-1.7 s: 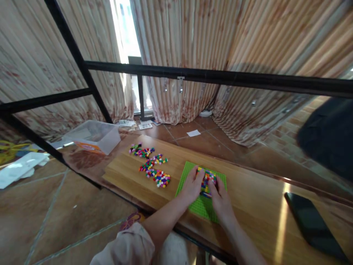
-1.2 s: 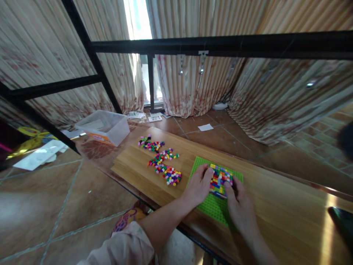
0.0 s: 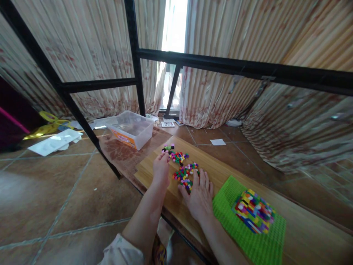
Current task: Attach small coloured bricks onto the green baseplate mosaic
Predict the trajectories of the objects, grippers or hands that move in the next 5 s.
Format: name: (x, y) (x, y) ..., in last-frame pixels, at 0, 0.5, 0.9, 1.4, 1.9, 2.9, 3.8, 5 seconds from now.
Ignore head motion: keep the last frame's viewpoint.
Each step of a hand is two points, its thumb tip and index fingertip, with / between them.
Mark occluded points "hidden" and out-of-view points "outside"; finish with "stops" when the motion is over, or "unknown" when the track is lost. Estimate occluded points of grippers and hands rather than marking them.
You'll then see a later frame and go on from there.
small blue brick: hidden hidden (193, 169) (288, 221) (304, 229) (281, 227) (282, 227) hidden
left hand: (170, 152)/(170, 153) (170, 152)/(169, 151) (187, 156)/(186, 155) (244, 186)/(241, 179) (254, 199)/(252, 187) (256, 205)/(251, 193) (253, 203)/(250, 193) (211, 172)/(213, 170)
right hand: (182, 185)/(195, 170) (180, 156)/(180, 154) (194, 170)/(190, 171) (296, 224)/(281, 214) (313, 235)/(296, 223) (283, 232)/(281, 228) (285, 230)/(284, 229) (295, 233)/(288, 231)

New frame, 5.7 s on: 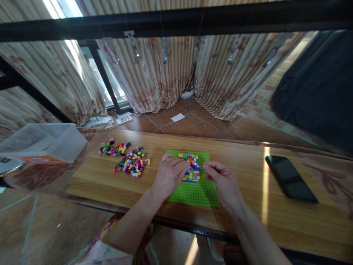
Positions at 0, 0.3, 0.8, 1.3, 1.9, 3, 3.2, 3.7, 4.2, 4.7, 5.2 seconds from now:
small coloured brick: hidden hidden hidden hidden hidden hidden hidden (172, 157) (188, 162) (188, 163) hidden
left hand: (189, 167)/(191, 168) (192, 167)/(193, 166) (192, 166)/(192, 167) (193, 173)/(194, 167) (189, 171)/(190, 161) (148, 163)/(152, 163) (149, 162)/(153, 162) (170, 159)/(174, 159) (188, 164)/(190, 165) (188, 164)/(190, 166) (189, 167)/(191, 168)

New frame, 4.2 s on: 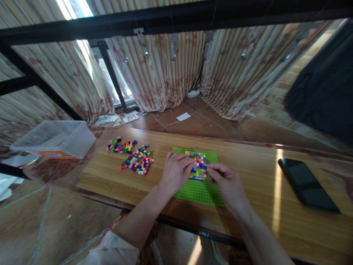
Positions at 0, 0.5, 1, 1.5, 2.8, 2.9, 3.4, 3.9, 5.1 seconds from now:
small coloured brick: hidden hidden hidden hidden (161, 149) (169, 150) (192, 158) (192, 161) hidden
left hand: (195, 164)/(196, 165) (195, 164)/(196, 165) (196, 167)/(198, 167) (171, 154)/(174, 153) (159, 151)/(164, 149) (166, 151)/(170, 150) (191, 160)/(194, 160) (192, 161)/(194, 162) (179, 157)/(182, 153)

